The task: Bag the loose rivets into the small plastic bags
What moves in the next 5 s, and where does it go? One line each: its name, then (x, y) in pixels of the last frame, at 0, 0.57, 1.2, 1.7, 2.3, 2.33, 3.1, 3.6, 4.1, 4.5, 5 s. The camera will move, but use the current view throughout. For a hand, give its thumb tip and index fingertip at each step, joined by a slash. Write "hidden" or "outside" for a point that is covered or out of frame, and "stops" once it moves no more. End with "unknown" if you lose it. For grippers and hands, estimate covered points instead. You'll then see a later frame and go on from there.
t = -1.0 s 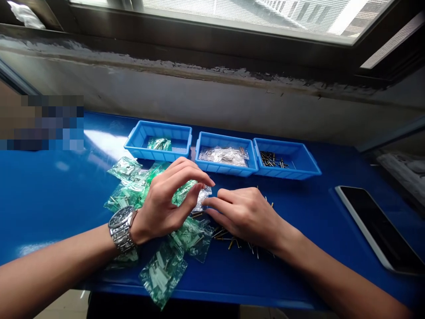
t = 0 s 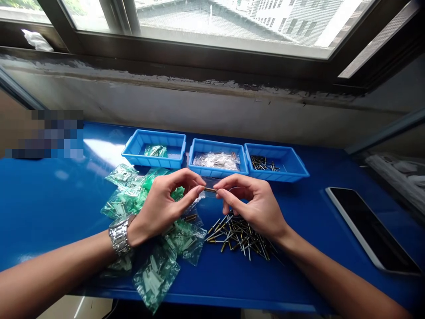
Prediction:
small clear bag with brass parts: hidden hidden hidden hidden hidden hidden (191, 204) (200, 199) (213, 180) (209, 188) (210, 184)
left hand: (206, 188)/(205, 187) (200, 187)/(206, 179) (205, 190)/(207, 192) (205, 188)/(205, 191) (203, 186)/(202, 190) (201, 184)/(202, 186) (192, 180)/(199, 176) (192, 181)/(199, 178) (202, 186)/(206, 179) (202, 186)/(203, 190) (200, 188)/(204, 182)
right hand: (217, 193)/(215, 191) (222, 193)/(217, 178) (219, 194)/(218, 193) (220, 191)/(216, 189) (219, 193)/(219, 195) (220, 190)/(220, 193) (206, 217)/(195, 206) (214, 203)/(205, 201) (225, 183)/(219, 171) (216, 192)/(215, 194) (221, 191)/(214, 182)

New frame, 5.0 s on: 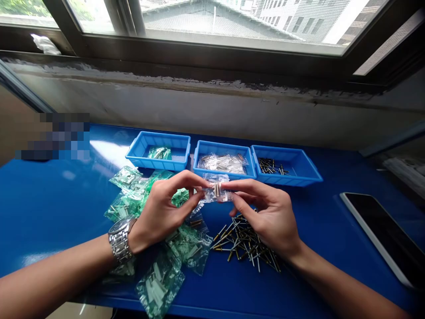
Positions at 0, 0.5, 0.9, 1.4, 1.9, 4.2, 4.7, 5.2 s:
left hand: (206, 193)/(210, 187) (207, 192)/(211, 185) (214, 195)/(207, 202) (212, 196)/(207, 201) (208, 193)/(211, 182) (207, 199)/(211, 209) (207, 182)/(211, 180) (212, 189)/(214, 188)
right hand: (228, 197)/(221, 186) (228, 196)/(222, 186) (224, 200)/(225, 202) (224, 198)/(226, 202) (229, 197)/(223, 181) unknown

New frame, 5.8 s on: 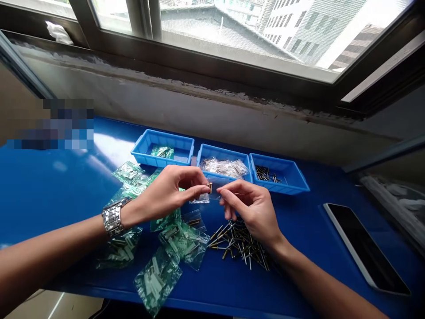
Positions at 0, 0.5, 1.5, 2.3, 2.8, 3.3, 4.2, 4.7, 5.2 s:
small clear bag with brass parts: (212, 188) (213, 189) (217, 187) (217, 190) (219, 182) (221, 185) hidden hidden hidden
small clear bag with brass parts: (194, 221) (194, 221) (194, 221) (194, 221) (194, 221) (194, 221) (194, 223) (218, 190) (215, 192)
left hand: (215, 191)/(208, 195) (213, 191)/(209, 193) (211, 188)/(213, 185) (215, 187)/(207, 195) (210, 186)/(217, 173) (209, 179)/(209, 186) (208, 181)/(209, 188) (205, 173)/(205, 175) (213, 189)/(211, 194)
right hand: (220, 192)/(219, 196) (221, 195)/(216, 192) (227, 194)/(221, 185) (226, 191)/(222, 202) (229, 189)/(226, 174) (233, 185)/(227, 193) (200, 222)/(201, 215) (225, 191)/(229, 195) (220, 194)/(217, 191)

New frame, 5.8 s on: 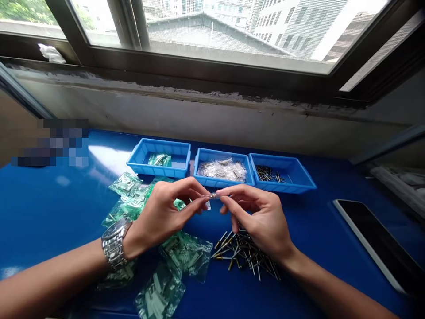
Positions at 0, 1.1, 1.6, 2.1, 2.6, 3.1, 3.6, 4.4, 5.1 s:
small clear bag with brass parts: (213, 196) (216, 201) (215, 200) (217, 191) (229, 184) hidden hidden hidden hidden
small clear bag with brass parts: (206, 206) (206, 206) (206, 206) (206, 206) (206, 206) (206, 206) (208, 206) (212, 196) (215, 194)
left hand: (209, 201)/(211, 200) (212, 197)/(207, 205) (213, 197)/(204, 205) (207, 194)/(211, 184) (200, 180)/(205, 186) (199, 181)/(204, 189) (197, 179)/(201, 186) (212, 193)/(207, 200) (206, 195)/(212, 186)
right hand: (221, 199)/(216, 195) (224, 200)/(220, 209) (223, 199)/(220, 209) (226, 198)/(220, 181) (238, 182)/(229, 190) (212, 215)/(206, 206) (218, 202)/(220, 207) (220, 198)/(220, 203) (227, 199)/(220, 181)

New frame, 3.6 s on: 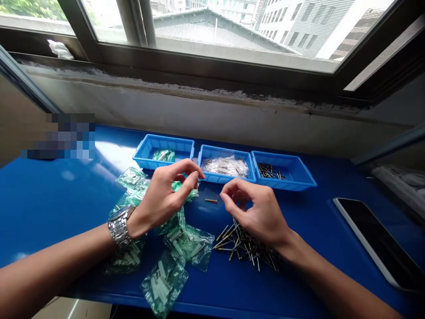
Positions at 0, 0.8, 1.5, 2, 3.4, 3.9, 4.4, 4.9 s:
small clear bag with brass parts: (211, 198) (215, 188) (219, 186) (218, 185) (220, 186) (218, 191) (237, 167) hidden
left hand: (201, 174)/(204, 180) (215, 187)/(209, 194) (209, 189)/(215, 181) (207, 190)/(214, 180) (211, 192)/(215, 189) (213, 192)/(213, 194) (198, 172)/(202, 176) (198, 173)/(202, 177)
right hand: (220, 196)/(222, 201) (222, 192)/(222, 197) (229, 193)/(223, 175) (229, 197)/(225, 177) (229, 190)/(221, 180) (226, 197)/(220, 192) (247, 167)/(237, 171) (217, 214)/(214, 213)

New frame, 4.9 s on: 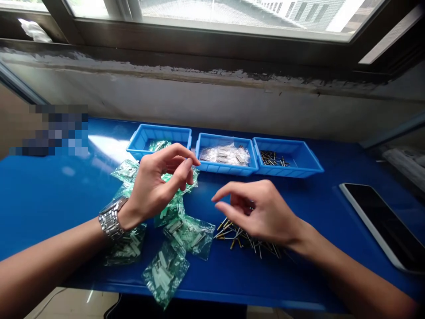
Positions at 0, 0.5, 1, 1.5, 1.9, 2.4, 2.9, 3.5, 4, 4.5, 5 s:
green bag of white parts: (165, 274) (164, 273) (167, 291) (212, 191) (223, 174) (217, 176) (219, 174) (220, 171) (218, 178) (219, 175) (221, 172)
left hand: (195, 161)/(200, 166) (196, 165)/(202, 169) (201, 171)/(207, 175) (199, 162)/(203, 172) (211, 176)/(211, 171) (212, 180)/(205, 184) (207, 178)/(210, 173) (205, 175)/(212, 162) (212, 176)/(204, 186) (213, 176)/(204, 184) (206, 177)/(209, 166)
right hand: (217, 204)/(214, 203) outside/(183, 271) (186, 299)/(204, 307) (223, 195)/(226, 198) (236, 177)/(237, 179) (226, 180)/(227, 184) (231, 178)/(225, 170) (232, 179)/(226, 163) (228, 180)/(229, 190) (228, 176)/(229, 188) (234, 176)/(228, 162)

